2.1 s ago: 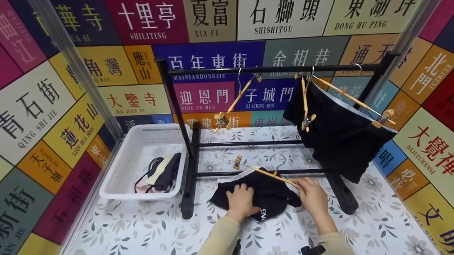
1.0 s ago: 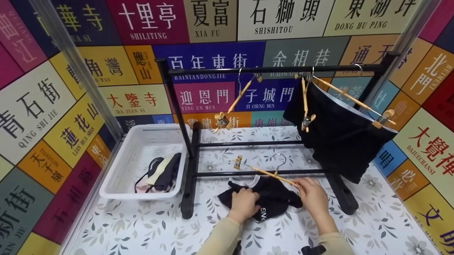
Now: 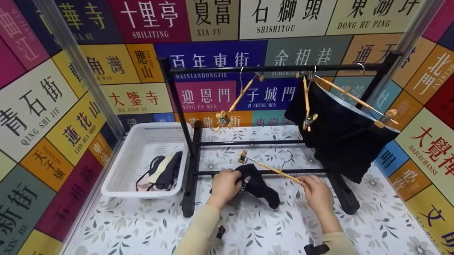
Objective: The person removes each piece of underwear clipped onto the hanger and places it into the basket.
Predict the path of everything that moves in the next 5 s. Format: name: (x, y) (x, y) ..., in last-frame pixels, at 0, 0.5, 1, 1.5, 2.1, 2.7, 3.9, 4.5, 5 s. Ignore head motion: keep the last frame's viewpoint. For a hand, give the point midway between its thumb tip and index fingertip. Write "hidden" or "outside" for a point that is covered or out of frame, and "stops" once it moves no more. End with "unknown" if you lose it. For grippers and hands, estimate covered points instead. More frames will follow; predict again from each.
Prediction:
black underwear with white lettering: (251, 183) (235, 168) (208, 148) (181, 145) (165, 152) (163, 161) (148, 166) (154, 166) (154, 166)
wooden clip hanger: (279, 172) (281, 171) (280, 169) (282, 168) (283, 165) (280, 157) (294, 124) (304, 105) (306, 95)
left hand: (244, 176) (225, 158) (197, 140) (168, 138) (150, 150) (156, 159) (183, 156) (198, 161) (210, 167)
right hand: (303, 177) (304, 176) (305, 174) (306, 173) (307, 171) (307, 163) (324, 130) (333, 111) (335, 99)

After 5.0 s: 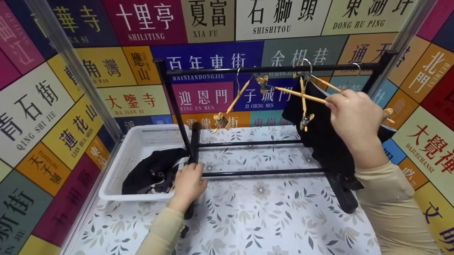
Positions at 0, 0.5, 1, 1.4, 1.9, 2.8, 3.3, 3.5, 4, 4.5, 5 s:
wooden clip hanger: (302, 95) (297, 89) (288, 89) (282, 95) (276, 98) stops
black underwear with gray waistband: (323, 135) (323, 135) (323, 135) (323, 135) (323, 135) (323, 135) (323, 135) (323, 135) (323, 135) (323, 135) (345, 137)
wooden clip hanger: (339, 90) (339, 90) (339, 90) (339, 90) (339, 90) (339, 90) (339, 90) (339, 90) (339, 90) (339, 90) (350, 95)
left hand: (209, 168) (219, 174) (225, 176) (227, 179) (229, 179) (241, 168) (247, 162) (249, 160) (252, 158) (256, 160) (259, 162)
right hand: (331, 99) (325, 92) (313, 92) (307, 96) (295, 100) (295, 108) (323, 103) (336, 104) (361, 106) (376, 106) (373, 104)

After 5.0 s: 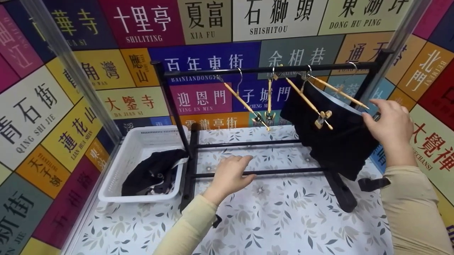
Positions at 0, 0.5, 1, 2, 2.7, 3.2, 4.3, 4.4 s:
black underwear with gray waistband: (336, 135) (333, 133) (335, 131) (333, 140) (320, 155) (312, 164) (281, 175) (279, 175)
wooden clip hanger: (343, 94) (341, 93) (343, 93) (346, 104) (330, 131) (310, 143) (276, 159) (275, 159)
left hand: (258, 162) (259, 165) (261, 167) (257, 169) (234, 166) (226, 157) (240, 151) (240, 151)
right hand: (370, 103) (367, 105) (372, 104) (381, 116) (360, 140) (342, 150) (310, 156) (309, 156)

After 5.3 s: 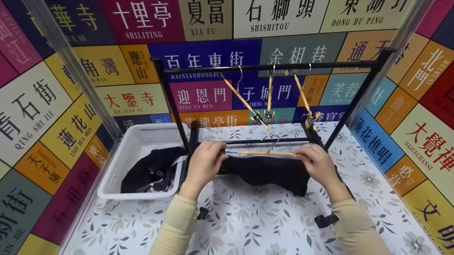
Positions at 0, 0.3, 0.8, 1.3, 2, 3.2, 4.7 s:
black underwear with gray waistband: (265, 171) (261, 174) (259, 180) (256, 186) stops
wooden clip hanger: (268, 153) (264, 155) (256, 163) (253, 169) stops
left hand: (231, 147) (227, 150) (223, 160) (221, 166) (221, 168) (221, 166) (237, 167)
right hand: (300, 151) (295, 152) (288, 159) (283, 165) (282, 166) stops

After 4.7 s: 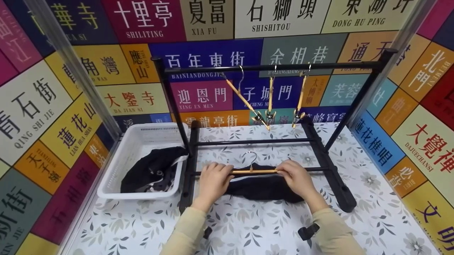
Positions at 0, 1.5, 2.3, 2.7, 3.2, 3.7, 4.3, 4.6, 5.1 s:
right hand: (281, 168) (290, 165) (289, 165) (290, 163) (288, 162) (280, 165) (274, 170) stops

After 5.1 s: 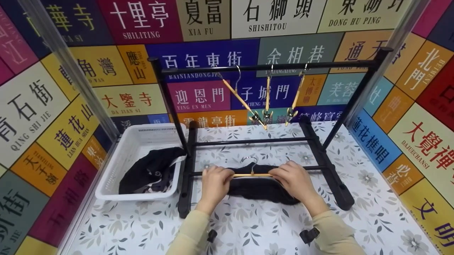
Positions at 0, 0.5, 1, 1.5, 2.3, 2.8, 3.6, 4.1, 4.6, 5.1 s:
wooden clip hanger: (253, 175) (259, 173) (273, 170) (281, 168) (283, 170) (283, 170) (283, 171) (285, 171) (288, 171) (289, 170)
left hand: (237, 171) (242, 167) (248, 169) (252, 176) (253, 181) (252, 183) (249, 189) (244, 188) (239, 185) (235, 174)
right hand: (275, 170) (283, 169) (296, 169) (303, 170) (306, 173) (305, 174) (306, 174) (307, 175) stops

